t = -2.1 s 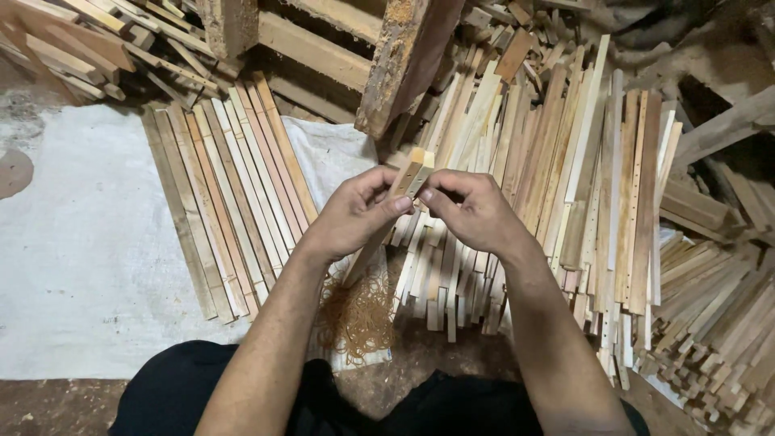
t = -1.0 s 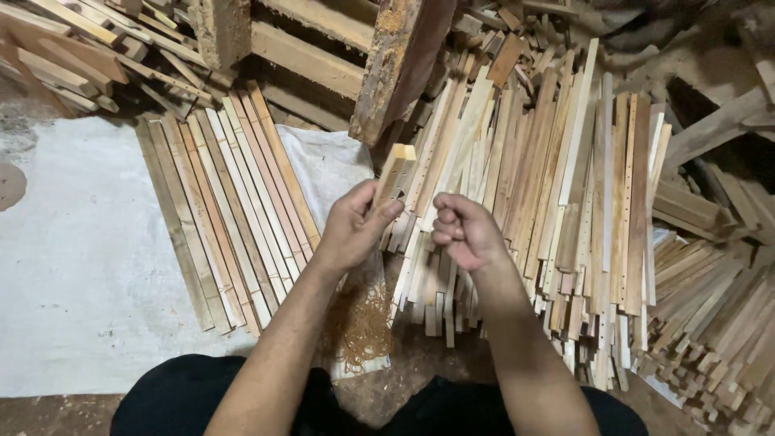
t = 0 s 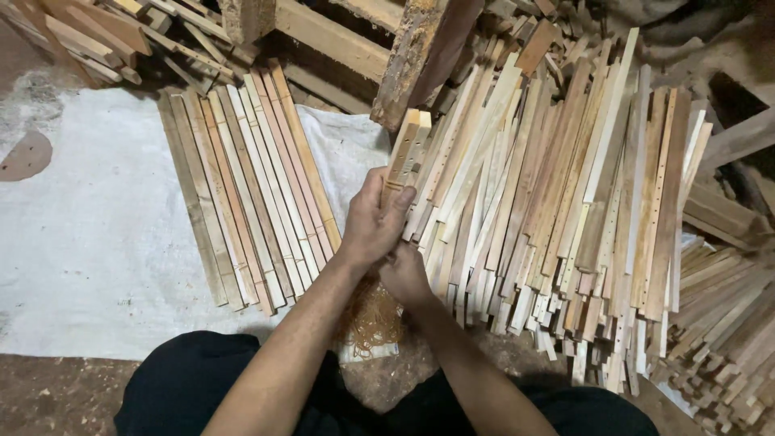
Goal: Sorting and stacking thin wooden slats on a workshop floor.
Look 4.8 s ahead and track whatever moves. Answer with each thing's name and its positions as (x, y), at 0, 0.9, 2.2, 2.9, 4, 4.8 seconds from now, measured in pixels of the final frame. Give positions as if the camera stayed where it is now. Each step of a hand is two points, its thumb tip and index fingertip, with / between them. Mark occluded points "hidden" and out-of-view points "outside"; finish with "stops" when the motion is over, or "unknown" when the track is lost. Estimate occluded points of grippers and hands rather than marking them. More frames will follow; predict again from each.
bundle of wooden slats: (391, 200) (320, 186) (307, 150) stops
bundle of pale wooden slats: hidden hidden hidden (481, 186) (447, 182) (505, 203)
left hand: (416, 193)/(406, 178) (339, 248)/(342, 243) (405, 242)/(408, 240) (458, 246)/(448, 243) (432, 230)/(432, 243) (458, 268)/(452, 281)
right hand: (375, 259)/(375, 250) (342, 256)/(344, 249) (443, 234)/(458, 234) (419, 277)/(434, 276) (448, 230)/(450, 234) (495, 216)/(491, 208)

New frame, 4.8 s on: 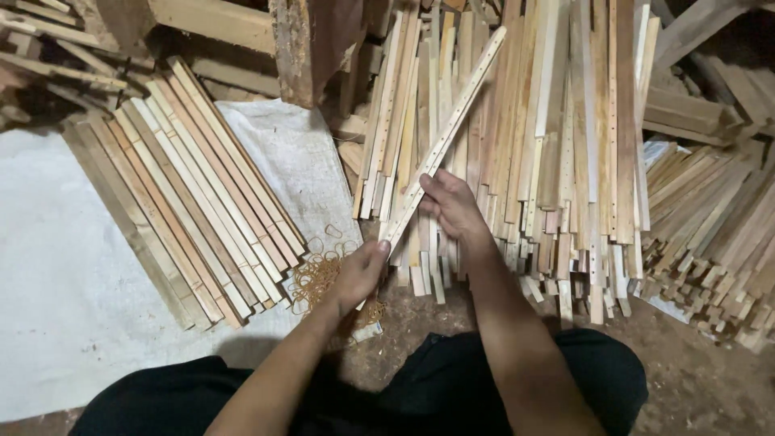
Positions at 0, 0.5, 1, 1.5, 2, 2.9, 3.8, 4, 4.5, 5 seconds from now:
bundle of pale wooden slats: (432, 163) (312, 173) (290, 201) (279, 205) (289, 218) (290, 197) (297, 196) (263, 192) (378, 155) (309, 190)
rubber band: hidden hidden hidden (333, 274) (331, 180) (312, 203) (303, 185) (242, 155) hidden hidden
left hand: (391, 248)/(395, 260) (314, 157)/(303, 110) (310, 186)/(300, 152) (291, 175)/(283, 140) (312, 198)/(313, 163) (318, 190)/(293, 139) (331, 187)/(297, 143) (257, 149)/(215, 131) (299, 204)/(310, 228) (309, 188)/(302, 158)
right hand: (427, 180)/(426, 171) (310, 228)/(308, 211) (342, 308)/(342, 303) (331, 279)/(330, 271) (340, 179)/(337, 171) (337, 232)/(327, 231) (358, 215)/(354, 203) (324, 247)/(326, 253) (350, 180)/(360, 164) (317, 238)/(311, 223)

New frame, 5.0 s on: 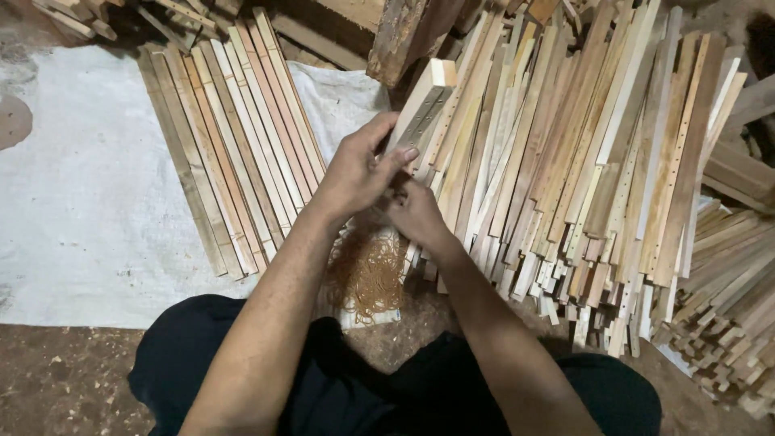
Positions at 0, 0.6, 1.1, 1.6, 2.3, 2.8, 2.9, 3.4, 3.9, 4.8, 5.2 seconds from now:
bundle of pale wooden slats: (394, 157) (387, 157) (401, 174) (401, 170) (378, 162) (433, 183) (428, 175) (402, 184) (347, 121) (155, 188) (170, 164)
rubber band: hidden hidden (426, 162) (437, 155) (396, 176) (447, 155) (433, 146) (375, 109) (331, 80) (112, 111) hidden
left hand: (409, 153)/(410, 124) (406, 143)/(404, 112) (415, 173)/(410, 107) (413, 168)/(420, 145) (399, 150)/(395, 121) (457, 187)/(450, 167) (455, 179)/(446, 154) (438, 156)/(418, 127) (351, 83)/(349, 85) (217, 237)/(190, 234) (217, 222)/(202, 216)
right hand: (381, 206)/(376, 191) (379, 271)/(376, 271) (434, 161)/(426, 158) (477, 133)/(465, 139) (415, 217)/(405, 220) (470, 118)/(450, 120) (415, 170)/(396, 189) (382, 228)/(378, 215) (353, 249)/(381, 233) (239, 302)/(234, 274) (221, 274)/(224, 272)

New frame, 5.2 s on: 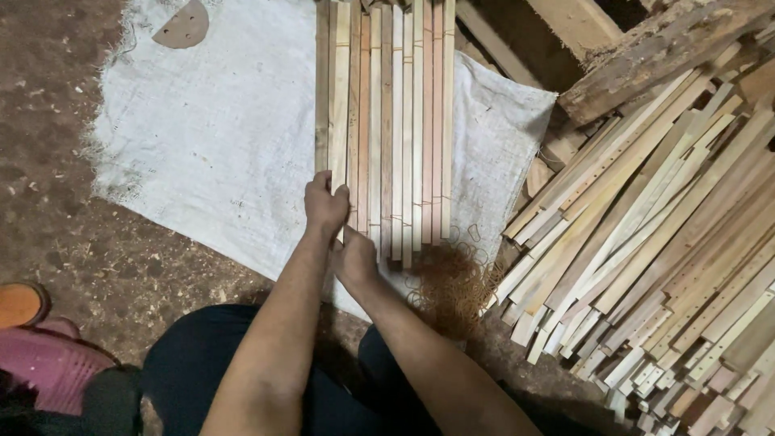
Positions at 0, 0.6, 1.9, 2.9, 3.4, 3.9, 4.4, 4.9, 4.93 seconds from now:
bundle of tan wooden slats: hidden hidden (620, 240) (623, 236) (630, 235) (628, 258) (606, 261) (664, 279) (662, 274)
left hand: (345, 190)/(332, 178) (373, 186)/(357, 170) (567, 290)/(557, 288) (578, 271)/(563, 274) (587, 278)/(576, 284) (582, 280)/(573, 287) (571, 298)/(560, 302) (565, 334)/(554, 319) (573, 320)/(568, 301)
right hand: (333, 241)/(333, 238) (374, 256)/(382, 235) (569, 304)/(573, 296) (577, 311)/(588, 318) (571, 305)/(580, 309) (568, 323)/(560, 313) (536, 328)/(524, 325) (664, 277)/(663, 267) (658, 275)/(658, 264)

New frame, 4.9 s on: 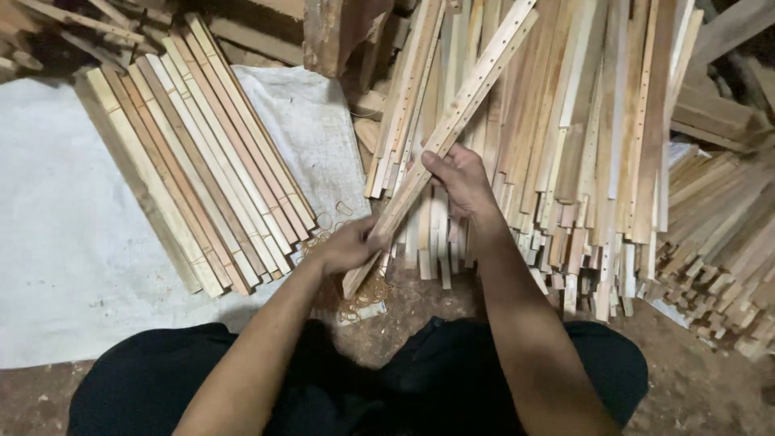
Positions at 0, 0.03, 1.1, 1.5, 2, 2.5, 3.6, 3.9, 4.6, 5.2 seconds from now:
bundle of tan wooden slats: (430, 157) (421, 154) (340, 146) (305, 134) (332, 151) (327, 154) (343, 158) (321, 149) (405, 85) (310, 140)
rubber band: hidden hidden hidden hidden (366, 119) (369, 123) (328, 152) (319, 139) hidden hidden
left hand: (390, 241)/(387, 235) (384, 227)/(382, 214) (321, 131)/(318, 97) (324, 128)/(324, 92) (350, 151)/(324, 74) (350, 153)/(353, 121) (374, 149)/(357, 100) (351, 136)/(329, 96) (291, 163)/(305, 182) (326, 132)/(318, 103)
right hand: (423, 155)/(426, 149) (413, 156)/(417, 149) (334, 209)/(339, 206) (341, 190)/(348, 191) (371, 114)/(372, 104) (412, 64)/(396, 68) (327, 188)/(322, 195) (376, 183)/(373, 168) (370, 87)/(388, 72) (351, 227)/(357, 225)

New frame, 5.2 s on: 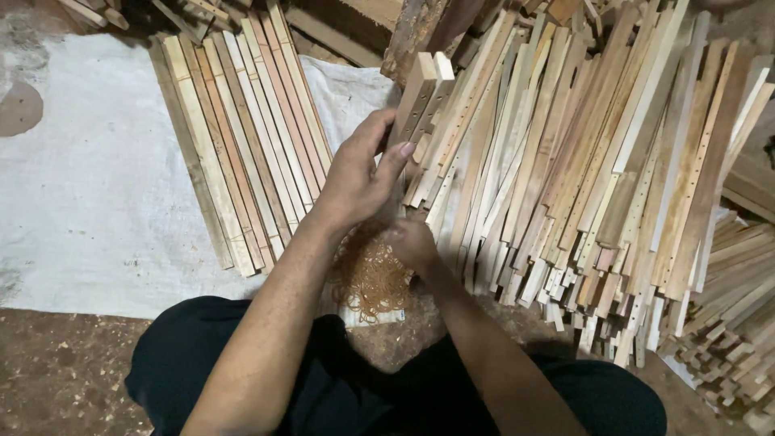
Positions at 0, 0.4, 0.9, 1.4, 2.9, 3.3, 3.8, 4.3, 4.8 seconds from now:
bundle of tan wooden slats: (394, 151) (395, 145) (397, 155) (411, 173) (424, 162) (409, 166) (350, 121) (319, 136) (248, 152)
rubber band: hidden hidden (406, 212) (449, 155) (422, 153) (407, 148) (336, 58) hidden hidden
left hand: (412, 147)/(408, 118) (410, 149)/(411, 115) (416, 148)/(417, 123) (434, 171)/(443, 140) (454, 180)/(452, 127) (440, 157)/(432, 127) (332, 81)/(357, 94) (349, 160)/(330, 163) (278, 206)/(272, 201)
right hand: (386, 233)/(391, 231) (376, 276)/(382, 275) (410, 213)/(411, 213) (458, 129)/(449, 144) (414, 183)/(425, 209) (382, 219)/(386, 203) (358, 246)/(374, 251) (350, 261)/(356, 239) (281, 248)/(289, 224)

